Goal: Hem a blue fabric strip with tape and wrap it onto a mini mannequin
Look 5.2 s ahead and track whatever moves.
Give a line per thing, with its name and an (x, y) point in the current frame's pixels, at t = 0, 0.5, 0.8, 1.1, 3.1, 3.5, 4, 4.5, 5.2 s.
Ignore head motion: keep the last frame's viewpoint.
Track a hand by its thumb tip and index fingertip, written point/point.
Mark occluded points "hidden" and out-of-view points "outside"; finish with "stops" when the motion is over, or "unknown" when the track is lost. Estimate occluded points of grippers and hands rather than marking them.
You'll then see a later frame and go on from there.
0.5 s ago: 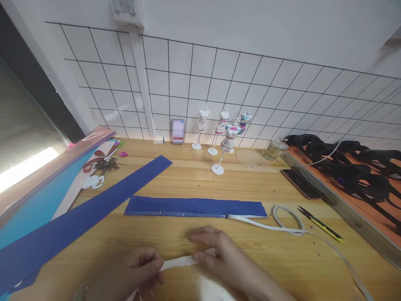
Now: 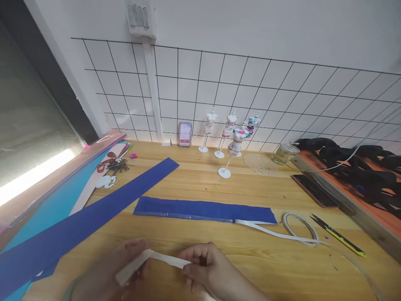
white fabric strip: (182, 263) (182, 259) (183, 262) (182, 263) (178, 265) (183, 264) (192, 263) (194, 276) (190, 277)
right hand: (179, 269)/(175, 268) (183, 256)/(185, 265) (183, 258)/(185, 269) (183, 257)/(187, 273) (179, 266)/(186, 281) (187, 263)/(192, 274) (204, 259)/(203, 259) (209, 271)/(207, 278) (200, 273)/(209, 294)

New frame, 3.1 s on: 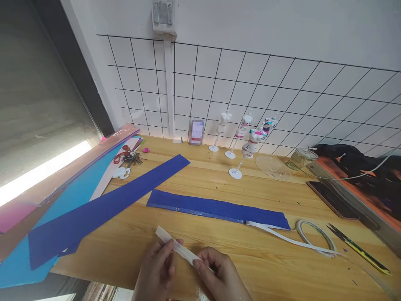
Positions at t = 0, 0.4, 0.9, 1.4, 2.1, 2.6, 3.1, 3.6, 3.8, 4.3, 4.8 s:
white fabric strip: (191, 258) (196, 257) (206, 257) (209, 269) (204, 270) (198, 260) (184, 238) (174, 213) (173, 211) (175, 210) (177, 208)
right hand: (193, 259)/(199, 273) (200, 256)/(204, 268) (219, 254)/(216, 254) (225, 267)/(222, 273) (214, 268)/(222, 289) (211, 259)/(208, 256) (194, 236)/(190, 241) (184, 213)/(178, 216) (184, 210)/(178, 214) (187, 212)/(180, 212) (190, 212)/(182, 212)

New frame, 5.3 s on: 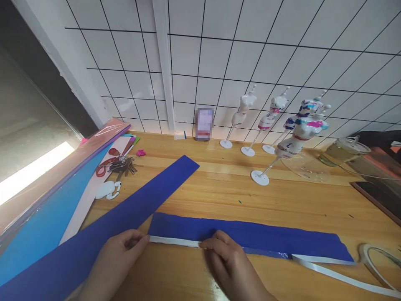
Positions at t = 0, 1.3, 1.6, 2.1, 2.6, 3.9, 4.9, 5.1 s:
white fabric strip: (191, 243) (191, 243) (191, 244) (191, 244) (191, 242) (190, 242) (217, 249) (228, 243)
left hand: (151, 236)/(148, 248) (152, 235)/(147, 246) (152, 233)/(147, 245) (153, 233)/(147, 244) (151, 234)/(146, 246) (149, 232)/(141, 244) (184, 265)/(205, 245) (181, 266)/(205, 246)
right hand: (211, 248)/(199, 251) (213, 251)/(198, 251) (213, 250)/(198, 250) (213, 250)/(199, 250) (212, 249)/(198, 247) (214, 258)/(199, 253) (214, 238)/(208, 232) (225, 231)/(216, 229)

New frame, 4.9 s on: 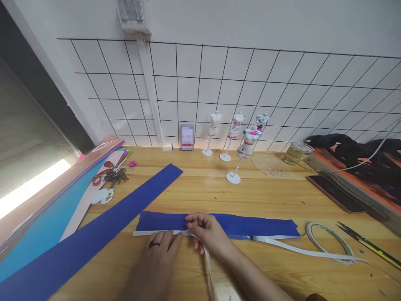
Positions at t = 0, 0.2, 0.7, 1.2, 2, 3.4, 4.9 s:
white fabric strip: (191, 234) (199, 228) (206, 236) (203, 236) (204, 236) stops
left hand: (164, 250)/(184, 234) (162, 250)/(183, 235) (162, 251)/(183, 233) (168, 246)/(180, 233) (185, 234)/(182, 235) (171, 242)/(181, 229) (169, 248)/(180, 228)
right hand: (186, 222)/(185, 222) (193, 215)/(191, 218) (207, 254)/(205, 232) (209, 240)/(208, 225) (215, 236)/(217, 252) (221, 236)/(209, 240) (220, 233)/(218, 239)

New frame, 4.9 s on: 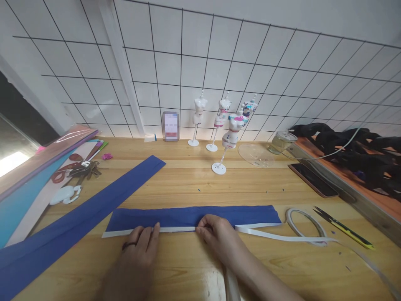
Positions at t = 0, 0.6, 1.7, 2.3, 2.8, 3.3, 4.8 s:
white fabric strip: (187, 229) (187, 236) (181, 250) (188, 230) (189, 230) stops
left hand: (144, 248)/(158, 225) (180, 218)/(173, 215) (186, 217)/(178, 212) (185, 216)/(178, 212) (185, 215)/(177, 213) (180, 209)/(178, 209) (179, 244)/(182, 232)
right hand: (201, 227)/(199, 234) (203, 238)/(200, 242) (193, 255)/(190, 262) (204, 228)/(201, 236) (204, 226)/(202, 235) stops

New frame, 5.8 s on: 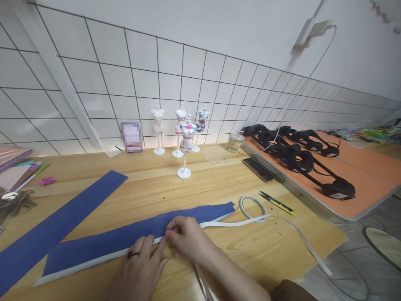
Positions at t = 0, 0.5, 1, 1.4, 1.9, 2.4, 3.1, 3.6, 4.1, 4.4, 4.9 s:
white fabric strip: (159, 241) (171, 237) (170, 238) (172, 235) (173, 235) (172, 235) (170, 236) (172, 235) (172, 235) (173, 234) (183, 232)
thin white tape backing strip: (267, 217) (267, 217) (267, 217) (267, 216) (288, 216) (279, 216) stops
left hand: (156, 253)/(166, 238) (157, 254)/(167, 238) (157, 254)/(167, 238) (158, 254)/(167, 239) (158, 255)/(167, 239) (158, 255)/(166, 239) (158, 255)/(166, 239) (158, 257)/(166, 239) (159, 257)/(166, 239) (161, 241)/(167, 228) (195, 216)/(190, 206)
right hand: (168, 232)/(165, 234) (182, 224)/(181, 227) (214, 259)/(219, 278) (211, 221)/(205, 226) (231, 208)/(226, 210) (190, 252)/(187, 240) (201, 225)/(198, 234) (206, 222)/(197, 228) (201, 223)/(200, 229) (201, 225)/(194, 227) (203, 230)/(201, 239)

